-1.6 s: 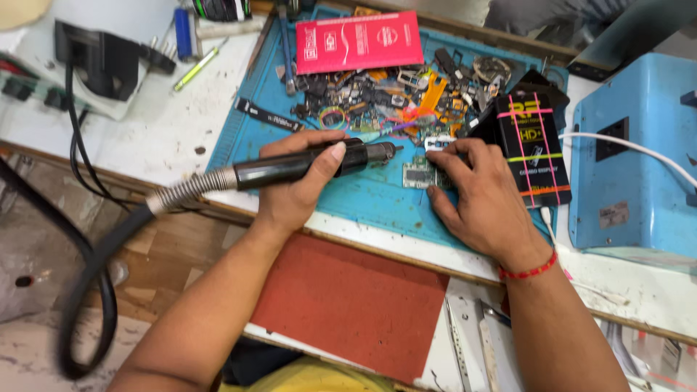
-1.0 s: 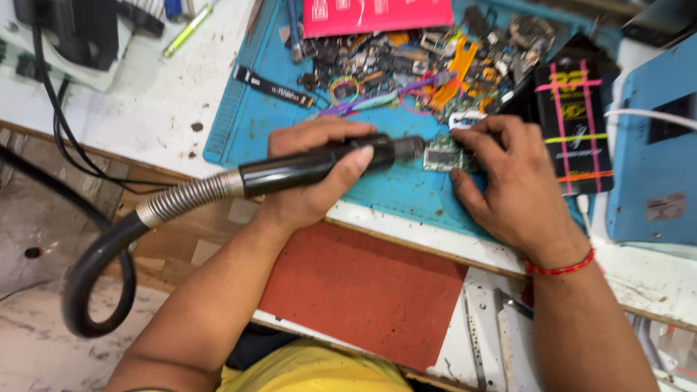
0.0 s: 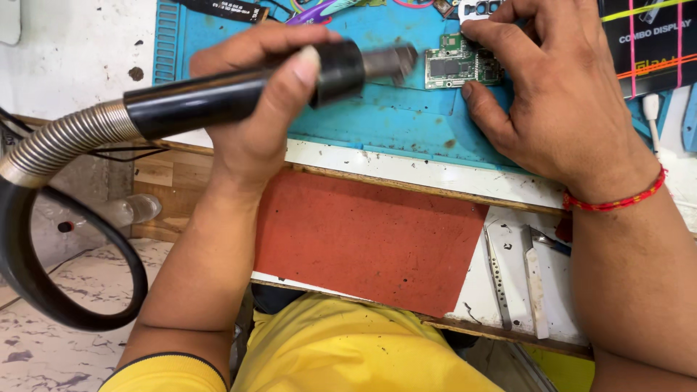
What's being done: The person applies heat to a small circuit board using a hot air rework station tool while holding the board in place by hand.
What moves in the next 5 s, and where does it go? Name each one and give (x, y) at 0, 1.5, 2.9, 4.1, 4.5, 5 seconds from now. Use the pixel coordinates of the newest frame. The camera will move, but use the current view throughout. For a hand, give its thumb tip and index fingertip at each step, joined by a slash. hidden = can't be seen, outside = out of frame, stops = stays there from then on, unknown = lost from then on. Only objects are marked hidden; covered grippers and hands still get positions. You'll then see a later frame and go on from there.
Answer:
black hot air gun with hose: (251, 94) (278, 93) (275, 113) (267, 88) (270, 107) (252, 88)
left hand: (316, 67)/(330, 40) (347, 82)/(351, 43) (336, 97)/(342, 62) (340, 75)/(342, 38) (339, 84)/(343, 48) (326, 70)/(331, 43)

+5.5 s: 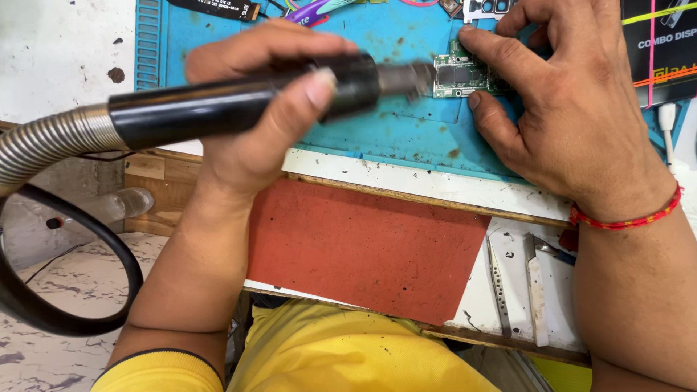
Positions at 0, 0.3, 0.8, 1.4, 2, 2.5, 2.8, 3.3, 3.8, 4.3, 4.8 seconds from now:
black hot air gun with hose: (248, 103) (261, 120) (271, 106) (266, 122) (287, 131) (233, 109) (207, 31) (253, 70) (238, 83) (244, 79) (259, 86)
left hand: (334, 90)/(339, 58) (339, 98)/(345, 54) (346, 101)/(347, 51) (339, 108)/(345, 64) (356, 123)/(355, 78) (295, 91)/(329, 65) outside (313, 36)/(335, 51) (308, 56)/(328, 63) (317, 54)/(333, 58) (338, 55)/(344, 70)
right hand: (483, 97)/(474, 46) (481, 100)/(477, 45) (484, 97)/(475, 47) (484, 100)/(478, 38) (482, 105)/(478, 35) (484, 108)/(479, 40) (486, 111)/(485, 46) (483, 123)/(479, 62) (486, 116)/(472, 54) (485, 120)/(471, 54) (484, 122)/(468, 62)

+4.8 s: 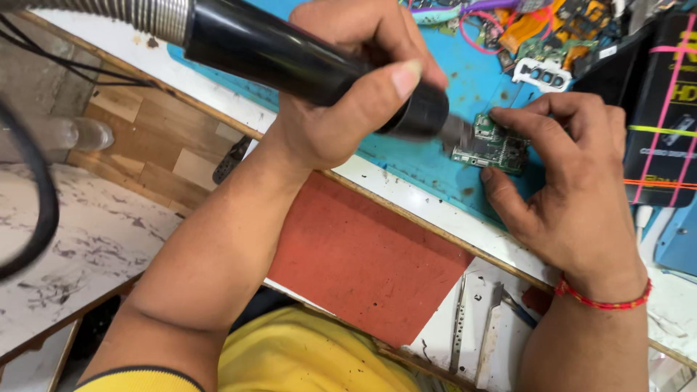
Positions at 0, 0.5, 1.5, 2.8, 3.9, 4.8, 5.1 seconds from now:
black hot air gun with hose: (321, 72) (319, 88) (325, 85) (319, 72) (329, 89) (333, 97) (324, 86)
left hand: (418, 75)/(406, 87) (409, 91)/(412, 86) (413, 84)/(414, 77) (407, 82)/(408, 84) (417, 91)/(421, 81) (426, 89)/(405, 77) (422, 101)/(402, 90)
right hand: (491, 173)/(498, 118) (489, 183)/(500, 121) (495, 167)/(518, 113) (491, 178)/(502, 120) (490, 173)/(507, 112) (495, 173)/(510, 117) (490, 184)/(493, 128)

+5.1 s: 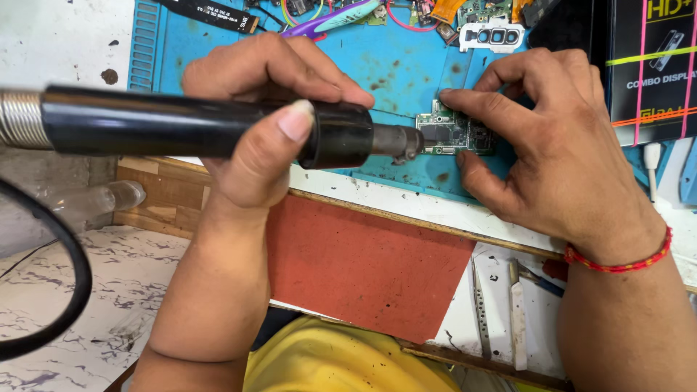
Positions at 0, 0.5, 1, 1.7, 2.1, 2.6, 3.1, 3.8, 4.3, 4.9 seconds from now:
black hot air gun with hose: (218, 128) (221, 140) (211, 115) (218, 117) (222, 133) (237, 123) (209, 135) (220, 158) (227, 149) (218, 162)
left hand: (303, 118)/(317, 101) (302, 128)/(321, 105) (289, 101)/(311, 95) (293, 95)/(318, 80) (299, 112)/(320, 101) (322, 112)/(338, 100) (302, 118)/(323, 90) (320, 144)/(332, 121) (326, 126)/(338, 104) (319, 142)/(334, 117)
right hand: (466, 160)/(447, 103) (465, 155)/(450, 98) (470, 148)/(459, 88) (467, 154)/(453, 93) (462, 156)/(449, 99) (463, 152)/(451, 90) stops

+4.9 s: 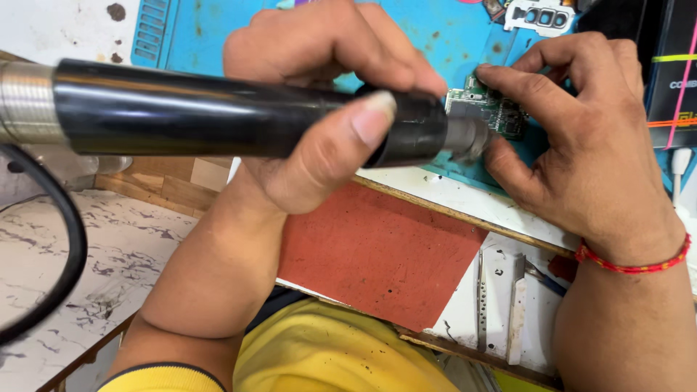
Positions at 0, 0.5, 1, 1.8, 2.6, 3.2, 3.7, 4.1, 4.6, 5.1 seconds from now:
black hot air gun with hose: (259, 120) (247, 115) (246, 119) (270, 109) (274, 85) (265, 95) (265, 83) (267, 85) (296, 80) (283, 74)
left hand: (385, 106)/(386, 83) (381, 105)/(381, 89) (378, 128)/(377, 107) (375, 94)/(376, 80) (355, 62)/(362, 65) (341, 83)/(365, 77) (344, 71)/(363, 70) (349, 70)/(364, 60) (380, 56)/(389, 49) (364, 36)/(376, 36)
right hand: (497, 140)/(487, 75) (492, 136)/(490, 73) (493, 139)/(491, 76) (493, 145)/(489, 83) (498, 156)/(503, 84) (497, 157)/(501, 85) (498, 155)/(502, 83) (499, 154)/(502, 82) (495, 149)/(506, 74) (499, 144)/(512, 64)

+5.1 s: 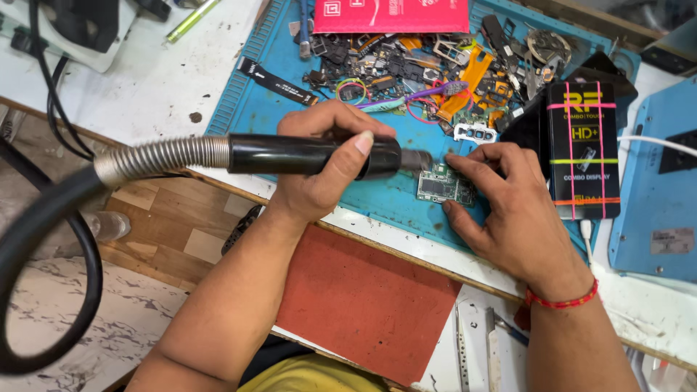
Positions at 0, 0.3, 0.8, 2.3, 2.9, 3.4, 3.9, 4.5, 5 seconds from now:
black hot air gun with hose: (318, 156) (306, 156) (317, 163) (302, 153) (315, 157) (309, 155) (309, 162) stops
left hand: (366, 139)/(371, 139) (352, 144)/(360, 144) (370, 158)/(372, 157) (359, 153)/(364, 152) (373, 155)/(374, 151) (366, 150)/(371, 147) (366, 156)/(372, 154) (372, 158)/(373, 157) (374, 154)/(379, 155)

